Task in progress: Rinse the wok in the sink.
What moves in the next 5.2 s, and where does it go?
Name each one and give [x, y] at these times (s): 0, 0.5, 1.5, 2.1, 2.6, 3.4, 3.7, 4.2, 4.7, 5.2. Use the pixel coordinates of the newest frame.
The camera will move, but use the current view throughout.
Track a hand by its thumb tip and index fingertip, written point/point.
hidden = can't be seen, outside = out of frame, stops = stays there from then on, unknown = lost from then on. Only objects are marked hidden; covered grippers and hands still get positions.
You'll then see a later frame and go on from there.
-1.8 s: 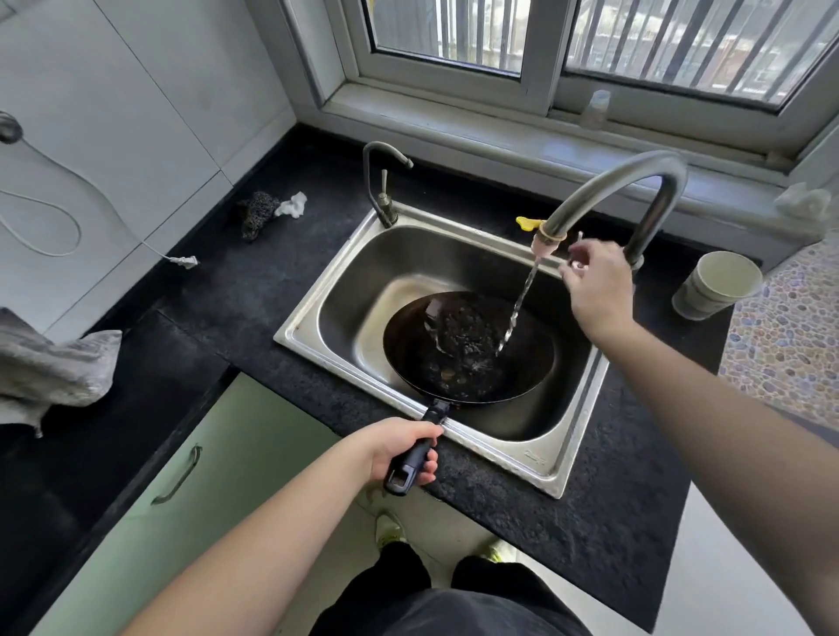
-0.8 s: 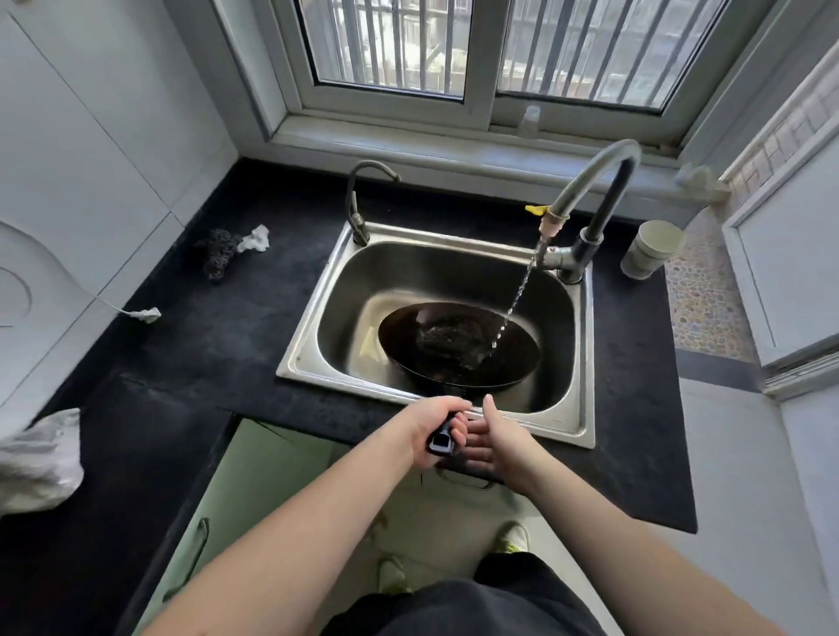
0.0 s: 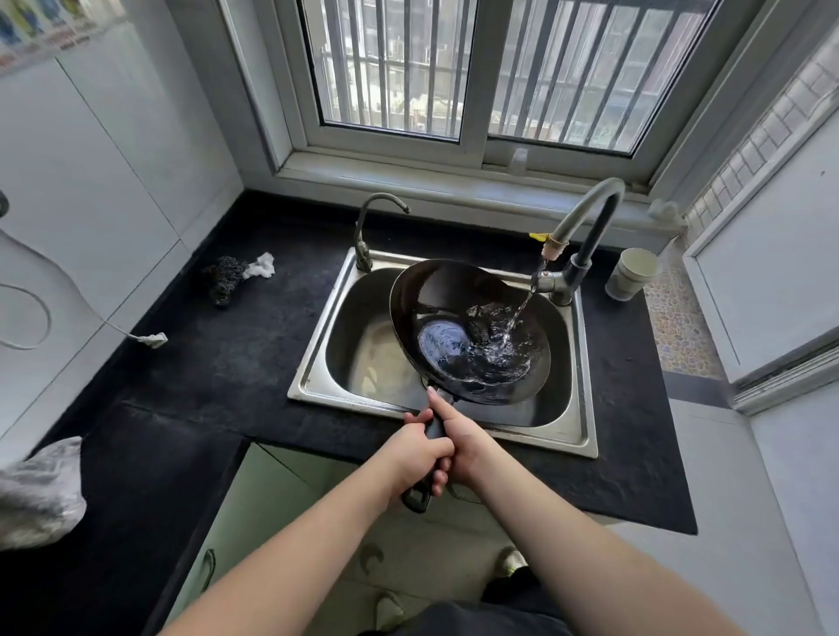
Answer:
black wok with handle: [469, 333] [453, 325] [453, 311] [441, 318] [455, 315] [465, 305] [468, 293] [456, 328] [444, 361] [452, 342]
left hand: [445, 451]/[444, 429] [444, 453]/[438, 452] [440, 454]/[435, 453] [422, 462]/[423, 456] [437, 439]/[432, 441] [424, 473]/[424, 465] [430, 470]/[429, 467] [433, 448]/[420, 444] [444, 432]/[443, 416] [424, 445]/[420, 404]
right hand: [428, 388]/[411, 420] [421, 402]/[420, 428] [420, 394]/[417, 424] [403, 399]/[407, 427] [421, 391]/[418, 418] [408, 405]/[414, 433] [412, 405]/[405, 436] [416, 402]/[409, 428] [414, 390]/[418, 414] [403, 394]/[409, 428]

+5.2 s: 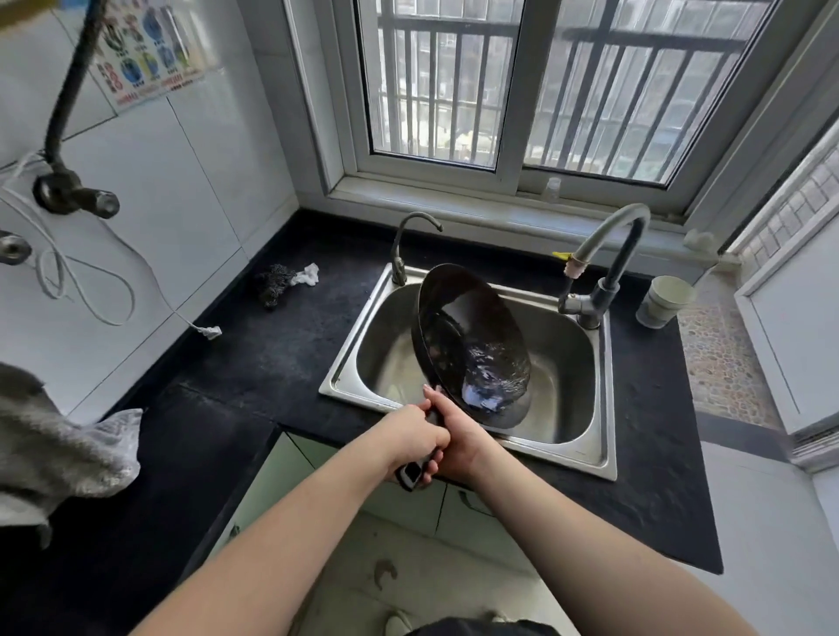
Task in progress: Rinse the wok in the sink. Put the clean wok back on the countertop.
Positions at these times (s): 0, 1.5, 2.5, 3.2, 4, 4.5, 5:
black wok with handle: [472, 346] [510, 318] [511, 285] [524, 295] [519, 322] [438, 386] outside
left hand: [438, 439]/[439, 403] [482, 461]/[479, 468] [499, 456]/[501, 470] [498, 455]/[496, 465] [501, 474]/[500, 500] [482, 591]/[491, 630] outside
right hand: [423, 391]/[425, 421] [452, 411]/[465, 409] [459, 412]/[474, 409] [470, 409]/[482, 405] [442, 428]/[466, 435] [401, 488]/[425, 523] outside

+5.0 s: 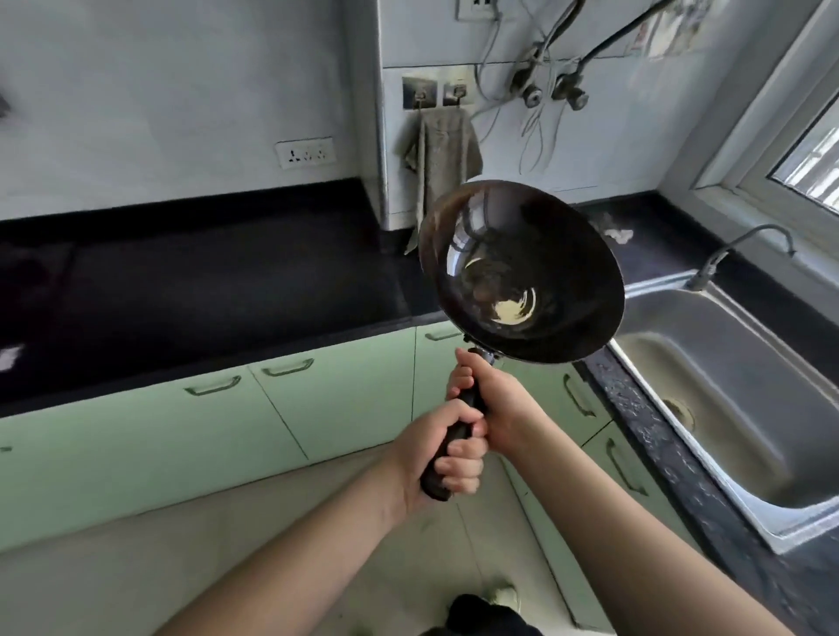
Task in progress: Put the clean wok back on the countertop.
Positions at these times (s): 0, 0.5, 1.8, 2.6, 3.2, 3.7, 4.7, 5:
black wok with handle: [522, 273] [274, 274] outside outside outside outside outside outside
left hand: [485, 418]/[478, 432] [313, 433]/[301, 458] outside outside outside outside outside outside
right hand: [455, 351]/[470, 372] [269, 385]/[285, 394] outside outside outside outside outside outside

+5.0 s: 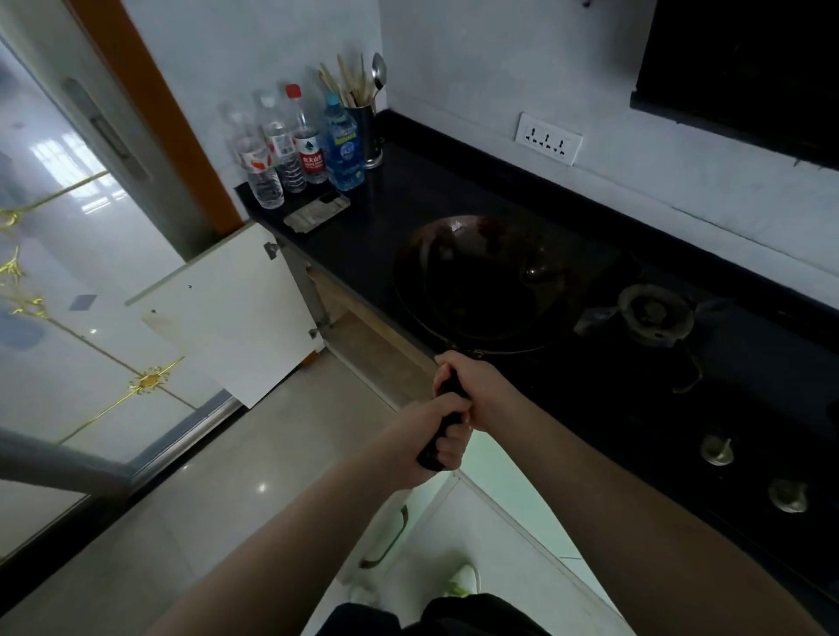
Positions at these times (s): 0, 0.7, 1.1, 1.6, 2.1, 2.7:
black wok with handle: [488, 285] [480, 238] [486, 237] [489, 239] [490, 241] [492, 231]
left hand: [471, 407]/[459, 419] [444, 338]/[431, 338] [446, 333]/[435, 332] [445, 334]/[440, 344] [424, 321]/[430, 344] [428, 302]/[427, 324]
right hand: [436, 360]/[445, 375] [430, 302]/[428, 309] [435, 301]/[438, 306] [436, 301]/[429, 306] [433, 310]/[417, 320] [442, 302]/[429, 311]

